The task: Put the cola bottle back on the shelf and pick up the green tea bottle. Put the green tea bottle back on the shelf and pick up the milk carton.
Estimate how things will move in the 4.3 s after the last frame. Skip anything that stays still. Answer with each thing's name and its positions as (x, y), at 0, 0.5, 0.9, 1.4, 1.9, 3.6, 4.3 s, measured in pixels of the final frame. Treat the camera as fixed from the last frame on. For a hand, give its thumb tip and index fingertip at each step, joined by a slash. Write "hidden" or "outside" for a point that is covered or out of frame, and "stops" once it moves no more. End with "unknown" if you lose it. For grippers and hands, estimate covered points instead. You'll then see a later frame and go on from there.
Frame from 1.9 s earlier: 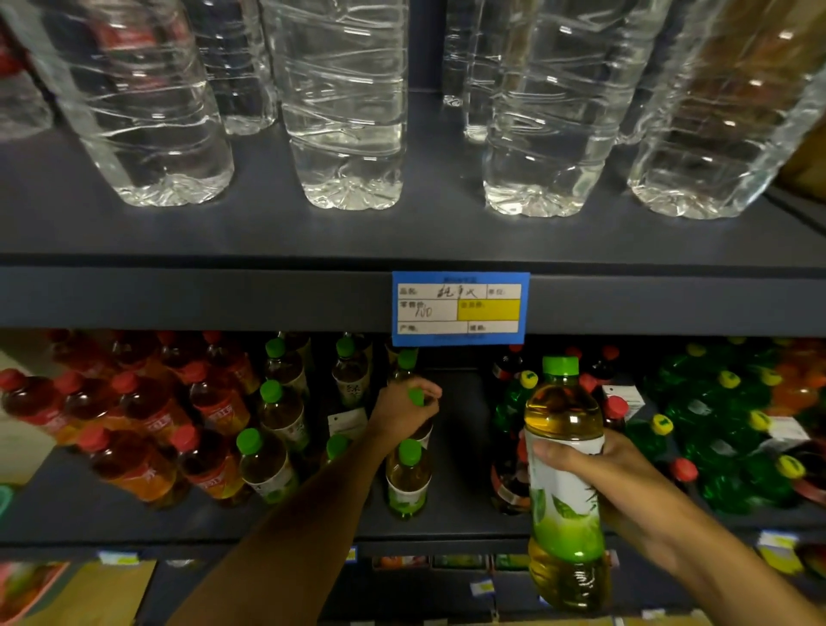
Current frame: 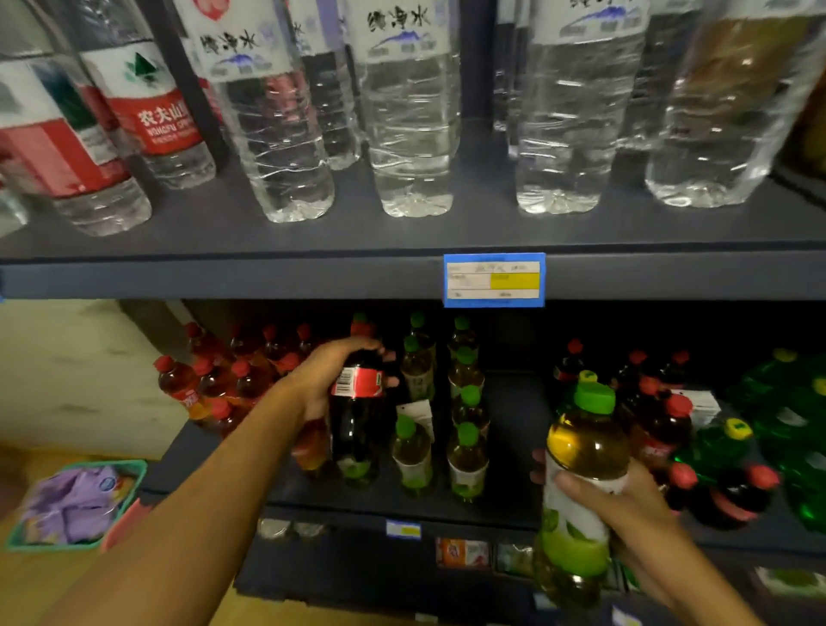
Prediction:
green tea bottle with green cap: (581, 493) (586, 503) (590, 511) (595, 520) (546, 482) (470, 391) (409, 375)
cola bottle with red cap: (357, 403) (369, 390) (385, 405) (391, 407) (395, 412) (312, 385) (242, 437)
white and blue milk carton: (416, 418) (416, 418) (416, 418) (416, 418) (416, 418) (375, 368) (320, 410)
left hand: (383, 346)/(390, 352) (400, 361)/(396, 368) (421, 390)/(410, 391) (426, 396)/(416, 396) (427, 398)/(420, 399) (373, 346)/(378, 331) (314, 386)/(316, 394)

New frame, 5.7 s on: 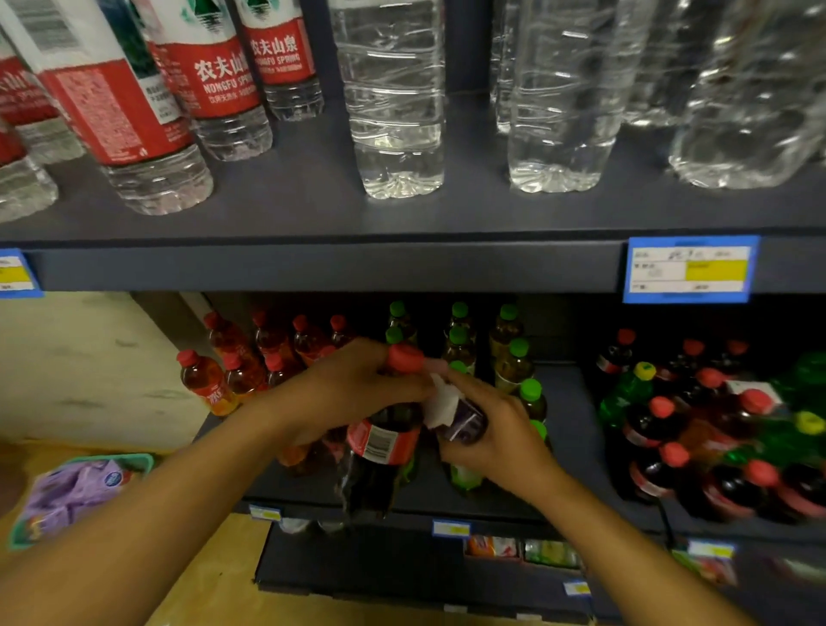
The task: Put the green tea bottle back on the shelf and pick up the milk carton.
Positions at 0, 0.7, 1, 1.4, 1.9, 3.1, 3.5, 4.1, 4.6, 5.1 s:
cola bottle with red cap: (383, 439) (636, 459) outside outside outside (804, 408) (791, 384) (758, 435) (737, 433) hidden
white and blue milk carton: (454, 410) (814, 481) outside outside outside outside outside outside outside outside
iced black tea bottle with red cap: hidden hidden (734, 427) (734, 427) (734, 427) (774, 419) outside outside outside outside
left hand: (435, 390)/(449, 388) (664, 395)/(666, 401) outside outside outside (804, 373)/(785, 356) (809, 363)/(785, 351) (766, 432)/(761, 427) (749, 431)/(728, 418) outside
right hand: (433, 443)/(432, 365) (815, 468)/(766, 417) outside outside outside outside outside outside outside outside

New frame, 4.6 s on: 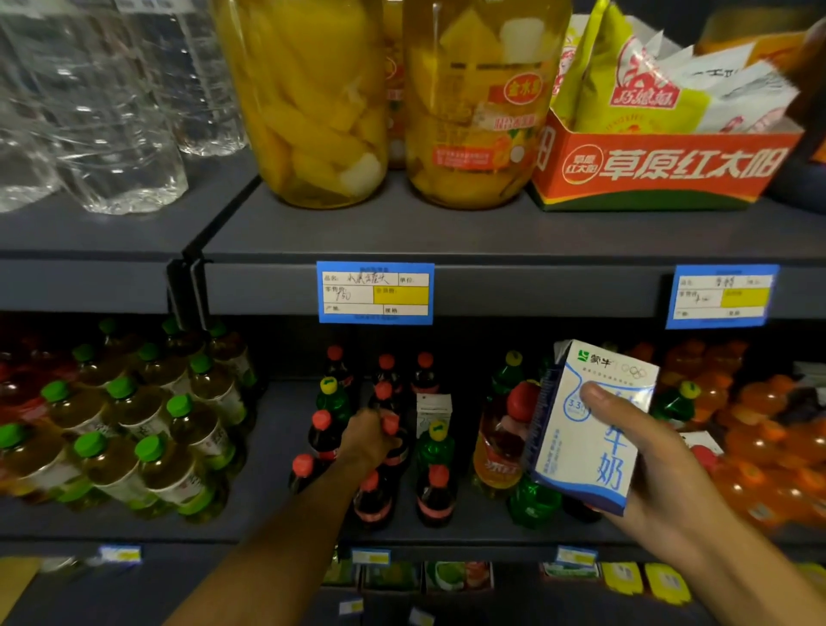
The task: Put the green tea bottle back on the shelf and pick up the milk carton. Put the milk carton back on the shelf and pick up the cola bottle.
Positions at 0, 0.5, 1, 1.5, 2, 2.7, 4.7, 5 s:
white and blue milk carton: (592, 427) (544, 423) (522, 447) (312, 460) (62, 477) (131, 432) outside (45, 477)
iced black tea bottle with red cap: (505, 439) (455, 425) (363, 455) (166, 492) outside outside outside outside
left hand: (397, 441)/(391, 429) (478, 489)/(473, 389) (397, 479)/(381, 435) (84, 456)/(153, 439) outside outside outside outside
right hand: (586, 404)/(557, 378) (537, 408)/(488, 380) (514, 440)/(485, 403) (290, 440)/(300, 414) (15, 453)/(74, 426) (106, 407)/(134, 395) outside (22, 445)/(94, 415)

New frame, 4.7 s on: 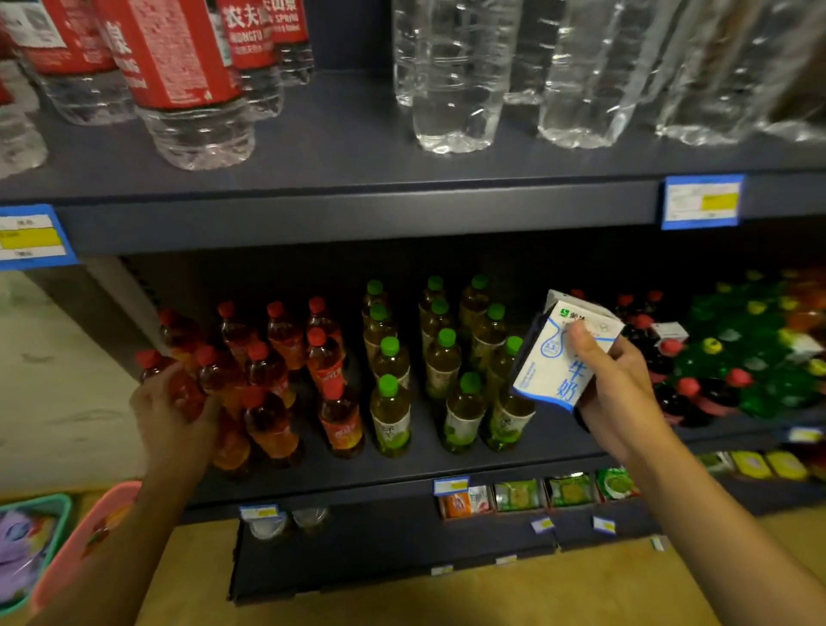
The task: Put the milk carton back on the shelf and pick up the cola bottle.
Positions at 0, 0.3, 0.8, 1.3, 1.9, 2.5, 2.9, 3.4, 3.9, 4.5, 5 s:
white and blue milk carton: (565, 352) (682, 366) outside outside outside outside outside outside outside outside outside
green soda bottle with yellow cap: (583, 337) (583, 337) (583, 337) (583, 337) (583, 337) (583, 334) (597, 323) (776, 286) outside outside outside
left hand: (221, 392)/(207, 371) (386, 366)/(409, 353) (606, 353)/(626, 347) (672, 343)/(696, 336) (604, 324)/(604, 309) (595, 336)/(580, 323) (607, 316)/(588, 303) (775, 251)/(773, 236) outside outside outside
right hand: (569, 329)/(556, 320) (708, 336)/(673, 321) outside outside outside outside outside outside outside outside outside

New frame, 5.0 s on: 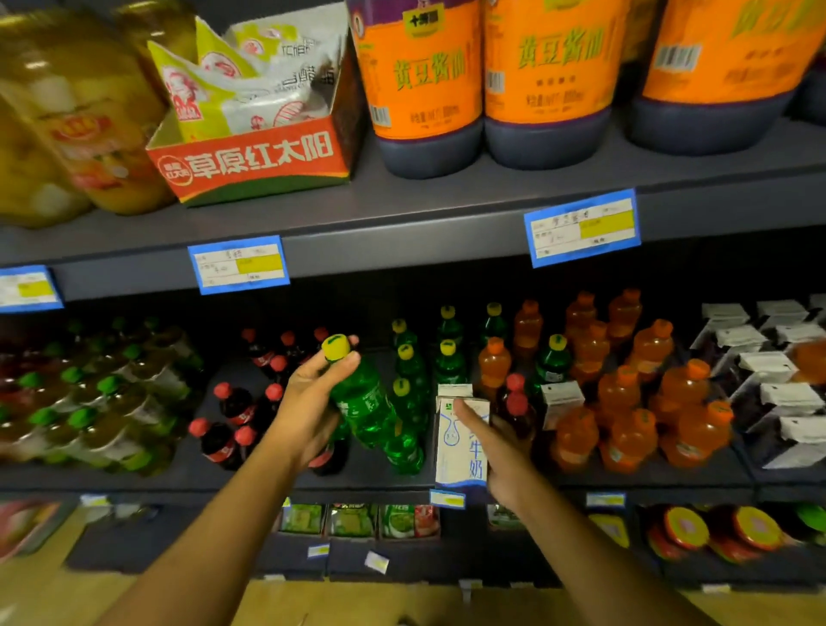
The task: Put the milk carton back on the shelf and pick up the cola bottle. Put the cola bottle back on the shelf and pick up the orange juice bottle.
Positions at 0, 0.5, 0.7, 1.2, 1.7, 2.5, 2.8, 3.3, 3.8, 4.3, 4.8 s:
white and blue milk carton: (463, 441) (453, 431) (452, 426) (503, 422) (556, 460) (564, 457) (585, 444) (794, 465) (798, 485) outside outside
green soda bottle with yellow cap: (365, 400) (371, 407) (376, 411) (434, 432) (457, 448) hidden hidden (459, 447) stops
cola bottle with red cap: hidden hidden hidden (456, 425) (510, 432) (503, 437) (519, 432) (514, 403) (533, 409) (628, 411) outside
left hand: (355, 360)/(360, 343) (363, 372)/(366, 354) (371, 379)/(375, 363) (446, 415)/(440, 401) (464, 438)/(457, 426) (506, 464)/(518, 394) (555, 470)/(552, 389) (528, 368)/(534, 362) (534, 365)/(553, 353) (642, 374)/(660, 380) outside
right hand: (449, 410)/(447, 408) (441, 401)/(444, 400) (441, 397)/(442, 396) (488, 382)/(473, 379) (541, 417)/(527, 406) (550, 408)/(533, 412) (572, 386)/(547, 386) (821, 409)/(737, 395) (800, 441)/(763, 415) outside/(818, 399) outside

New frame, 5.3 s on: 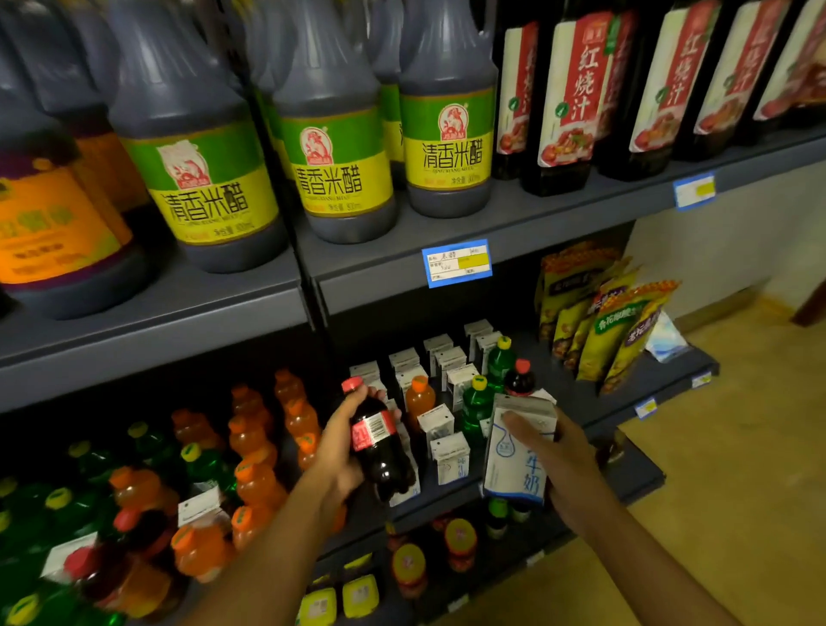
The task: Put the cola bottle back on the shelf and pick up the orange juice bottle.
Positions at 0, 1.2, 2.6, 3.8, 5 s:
white and blue milk carton: (520, 449) (509, 366) (422, 400) stops
cola bottle with red cap: (378, 440) (431, 371) (395, 413) (348, 462) (58, 621)
orange soda bottle: (419, 400) (433, 370) (403, 407) (416, 427) (293, 501)
left hand: (373, 392)/(391, 400) (405, 335)/(433, 342) (390, 351)/(384, 367) (333, 404)/(342, 408) (82, 541)/(90, 544)
right hand: (505, 423)/(506, 404) (501, 342)/(493, 340) (425, 403)/(418, 386) (405, 421)/(393, 392) (215, 512)/(243, 473)

